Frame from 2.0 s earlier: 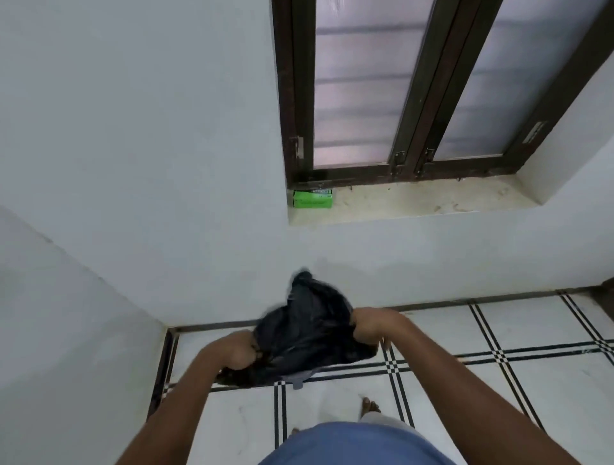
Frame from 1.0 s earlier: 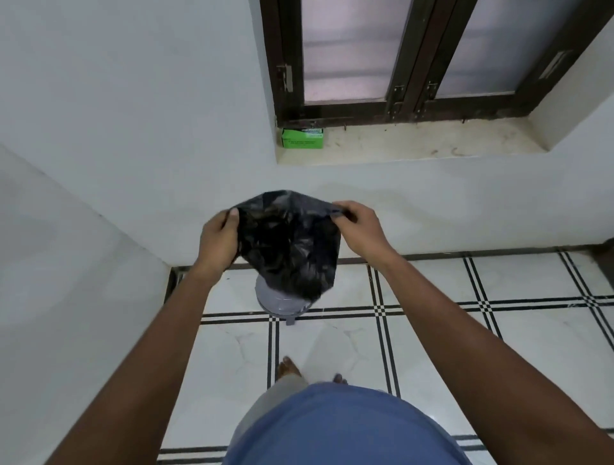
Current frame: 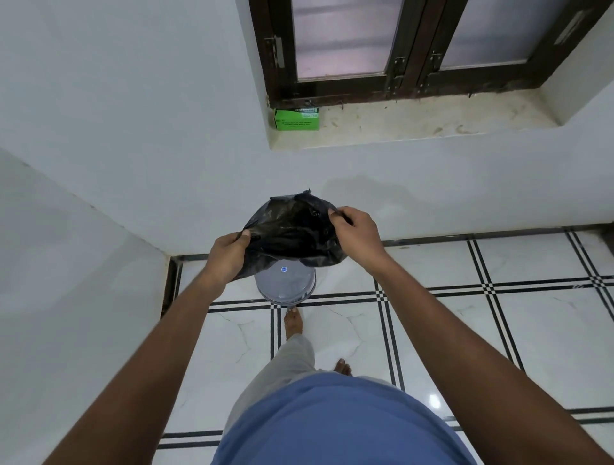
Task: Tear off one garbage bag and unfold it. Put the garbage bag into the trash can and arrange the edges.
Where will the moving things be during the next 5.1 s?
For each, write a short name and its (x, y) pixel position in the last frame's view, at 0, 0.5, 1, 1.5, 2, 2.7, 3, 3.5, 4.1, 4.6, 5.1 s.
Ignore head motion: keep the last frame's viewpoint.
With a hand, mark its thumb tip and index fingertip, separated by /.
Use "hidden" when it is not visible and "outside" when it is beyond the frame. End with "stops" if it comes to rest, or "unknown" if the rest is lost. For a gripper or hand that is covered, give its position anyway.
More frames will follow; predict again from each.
black garbage bag: (293, 233) (285, 258) (267, 257) (273, 255) (284, 268) (283, 259) (284, 254) (284, 254) (286, 256) (287, 267) (288, 265)
left hand: (248, 230)/(256, 235) (253, 259)/(261, 264) (241, 241)/(247, 240) (247, 268)/(252, 265) (270, 263)/(271, 266) (263, 260)/(263, 259) (257, 254)/(262, 252) (269, 242)/(269, 247) (267, 241)/(270, 244) (263, 257)/(264, 268) (265, 255)/(262, 260)
right hand: (333, 210)/(327, 222) (316, 229)/(311, 239) (295, 247)/(289, 253) (287, 251)/(282, 254) (296, 260)/(294, 266) (294, 251)/(299, 251) (308, 241)/(304, 242) (307, 238)/(307, 242) (308, 239)/(308, 243) (312, 254)/(313, 262) (309, 253)/(309, 256)

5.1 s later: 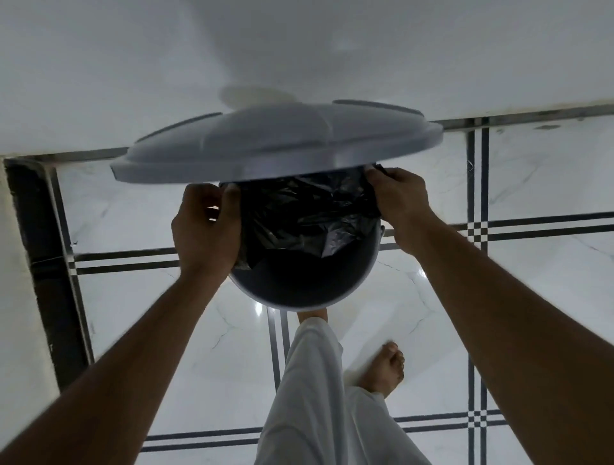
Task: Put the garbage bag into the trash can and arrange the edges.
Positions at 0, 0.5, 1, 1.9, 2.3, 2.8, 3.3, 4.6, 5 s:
black garbage bag: (305, 213) (302, 189) (307, 213) (296, 203) (304, 201) (297, 186) (295, 194) (296, 210) (297, 214)
left hand: (229, 187)/(223, 201) (224, 189)/(223, 196) (246, 194)/(249, 203) (188, 180)/(201, 189) (208, 160)/(221, 167) (219, 185)/(222, 196) (187, 217)/(198, 210) (227, 261)/(229, 270) (205, 210)/(224, 212)
right hand: (366, 170)/(363, 179) (369, 159)/(396, 152) (280, 167)/(274, 144) (339, 122)/(338, 151) (357, 123)/(360, 147) (354, 150)/(360, 178) (385, 231)/(380, 237) (361, 265)/(359, 255) (369, 224)/(374, 199)

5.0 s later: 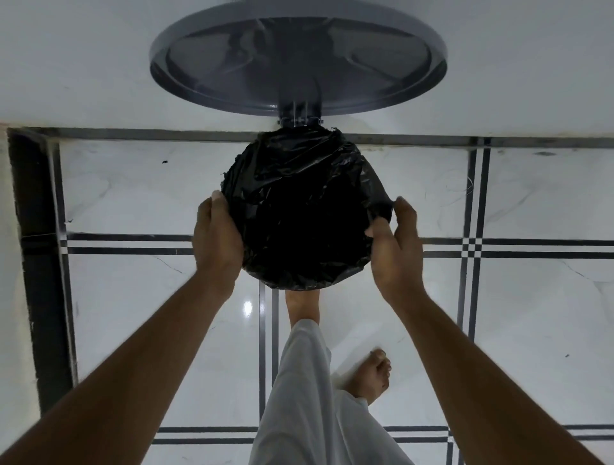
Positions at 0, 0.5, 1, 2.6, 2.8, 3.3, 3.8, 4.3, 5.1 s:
left hand: (214, 196)/(231, 200) (207, 171)/(215, 176) (225, 144)/(227, 159) (339, 211)/(319, 210) (334, 222)/(327, 216) (221, 150)/(220, 163) (251, 155)/(242, 180) (231, 190)/(238, 196) (214, 226)/(236, 229)
right hand: (375, 224)/(381, 201) (371, 169)/(389, 159) (342, 137)/(356, 124) (356, 199)/(387, 179) (368, 194)/(392, 176) (349, 169)/(359, 153) (356, 178)/(365, 160) (348, 178)/(372, 156) (370, 243)/(358, 248)

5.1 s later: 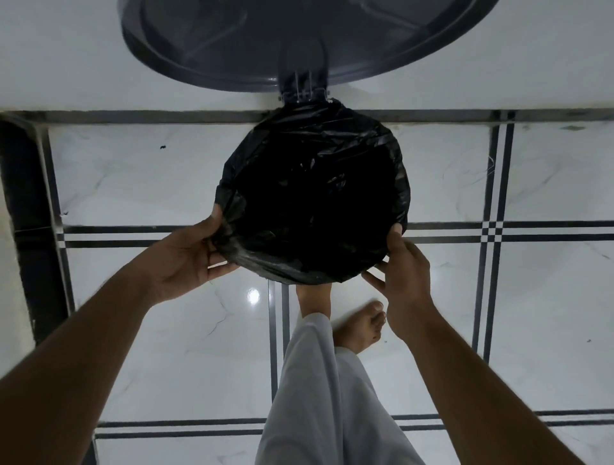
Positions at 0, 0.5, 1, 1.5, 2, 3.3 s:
black garbage bag: (312, 192) (313, 192) (311, 192) (311, 194) (311, 194) (221, 175)
gray round trash can lid: (305, 34) (305, 34) (305, 34) (305, 34) (305, 34) (315, 191)
left hand: (221, 215)/(245, 218) (249, 262)/(239, 263) (220, 216)/(245, 214) (220, 144)/(237, 155) (249, 114)/(262, 129) (324, 229)/(275, 168)
right hand: (393, 230)/(379, 236) (371, 245)/(374, 243) (373, 201)/(379, 191) (381, 138)/(387, 141) (360, 125)/(365, 109) (327, 212)/(372, 156)

